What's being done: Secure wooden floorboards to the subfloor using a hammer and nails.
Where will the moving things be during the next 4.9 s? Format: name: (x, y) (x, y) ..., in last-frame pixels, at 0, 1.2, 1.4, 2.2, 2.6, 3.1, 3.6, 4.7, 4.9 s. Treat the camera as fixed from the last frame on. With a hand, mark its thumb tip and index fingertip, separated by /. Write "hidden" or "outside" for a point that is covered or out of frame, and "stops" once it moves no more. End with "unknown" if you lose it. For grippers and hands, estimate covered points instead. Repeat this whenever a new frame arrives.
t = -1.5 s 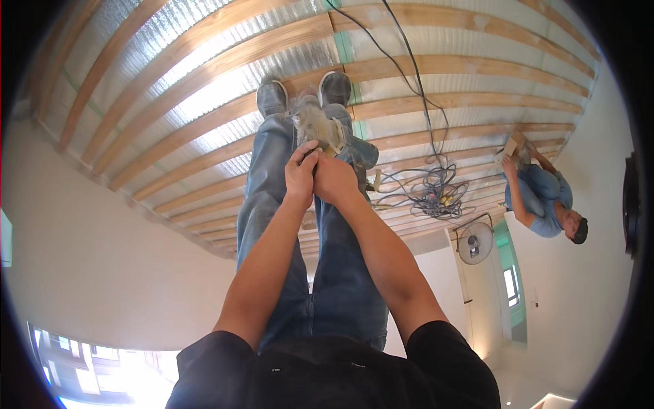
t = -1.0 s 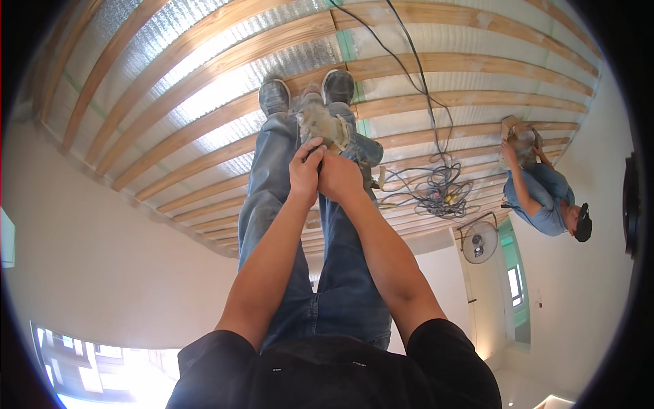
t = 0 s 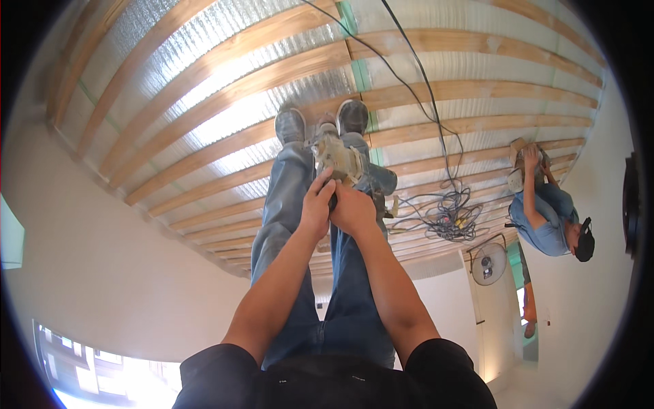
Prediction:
left hand: (332, 182)/(333, 171) (235, 57)/(238, 32) (234, 51)/(234, 26) (226, 35)/(227, 14) (216, 41)/(214, 15) (272, 93)/(275, 64) (265, 83)/(256, 68) (267, 85)/(286, 64) (266, 84)/(284, 63)
right hand: (332, 201)/(335, 191) (335, 215)/(335, 202) (334, 214)/(335, 202) (334, 214)/(332, 203) (328, 210)/(325, 200) (319, 213)/(319, 204) (318, 214)/(317, 207) (332, 214)/(330, 205) (332, 213)/(331, 205)

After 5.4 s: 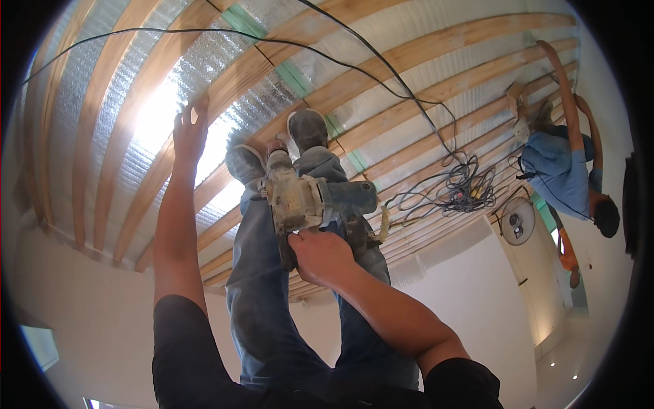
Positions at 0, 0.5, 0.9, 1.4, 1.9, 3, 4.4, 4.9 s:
dusty corded rotary hammer drill: (306, 201) (305, 202) (298, 196) (290, 189) (297, 191) (309, 204) (300, 207) (300, 200)
left hand: (199, 122)/(205, 99) (199, 124)/(204, 100) (198, 119)/(205, 100) (179, 128)/(178, 99) (217, 260)/(205, 232) (260, 291)/(259, 277) (291, 311)/(291, 299) (288, 287)/(287, 276)

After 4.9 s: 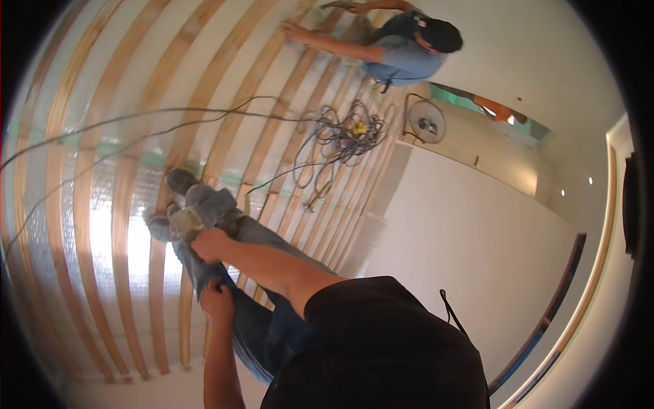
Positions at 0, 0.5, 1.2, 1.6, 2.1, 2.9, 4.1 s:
left hand: (225, 281)/(222, 276) (213, 279)/(209, 273) (222, 282)/(221, 278) stops

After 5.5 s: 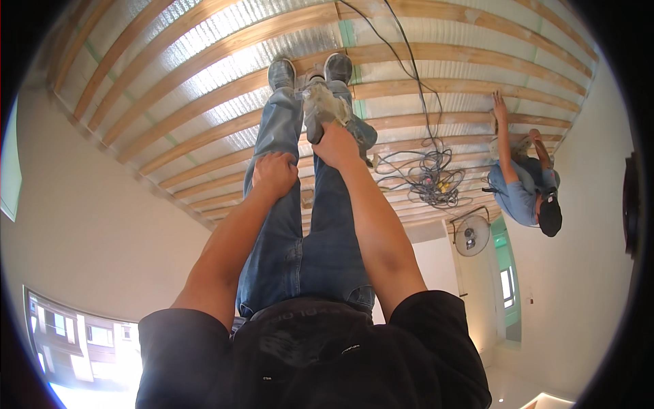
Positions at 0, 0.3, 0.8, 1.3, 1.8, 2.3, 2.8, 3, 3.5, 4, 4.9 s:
dusty corded rotary hammer drill: (328, 109) (344, 120) (368, 112) (307, 79) (266, 46) (303, 38) (307, 43) (312, 44) (302, 48) stops
left hand: (291, 166)/(291, 162) (295, 166)/(295, 162) (262, 155)/(263, 142) (268, 131)/(265, 122) (247, 132)/(247, 128) (241, 129)/(245, 124) (253, 127)/(256, 121) (256, 125)/(258, 120) (258, 129)/(261, 123) stops
right hand: (315, 140)/(321, 128) (336, 164)/(342, 151) (344, 154)/(351, 144) (268, 136)/(285, 117) (248, 101)/(256, 85) (289, 80)/(302, 69) (293, 83)/(304, 73) (299, 83)/(306, 74) (285, 87)/(293, 81) stops

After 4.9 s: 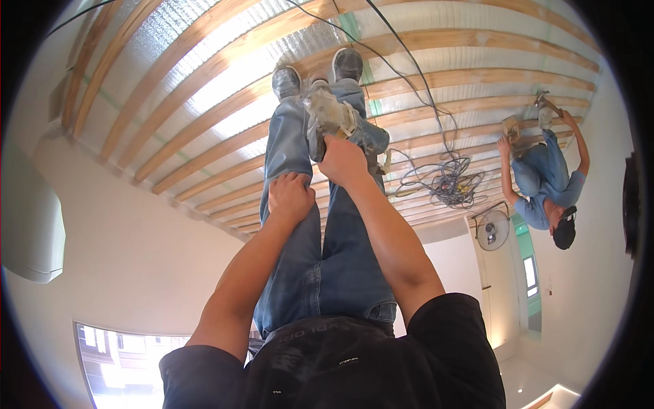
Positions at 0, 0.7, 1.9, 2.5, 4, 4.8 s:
dusty corded rotary hammer drill: (333, 117) (332, 117) (332, 108) (331, 107) (340, 117) (314, 109)
right hand: (324, 156)/(329, 148) (324, 156)/(328, 145) (324, 147)/(328, 138) (324, 148)/(329, 137) (330, 158)/(335, 147) (268, 192)/(272, 173)

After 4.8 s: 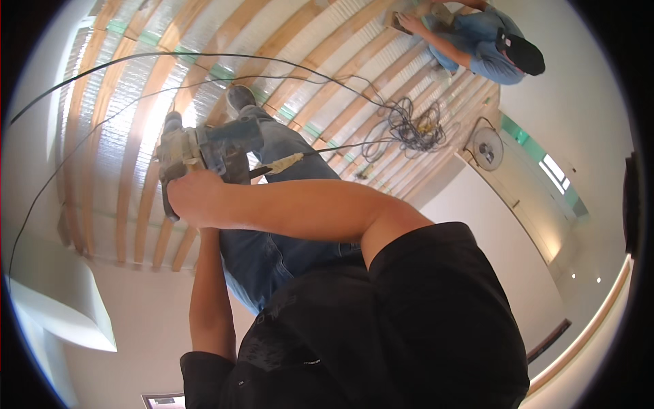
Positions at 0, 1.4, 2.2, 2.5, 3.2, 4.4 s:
dusty corded rotary hammer drill: (189, 151) (186, 117) (190, 108) (191, 110) (194, 110) (200, 108)
left hand: (247, 192)/(243, 185) (188, 194)/(188, 189) (190, 183)/(191, 177) stops
right hand: (186, 205)/(186, 195) (192, 148)/(197, 139) (196, 140)/(201, 129) (196, 144)/(202, 133) (199, 143)/(202, 137) (201, 142)/(206, 134)

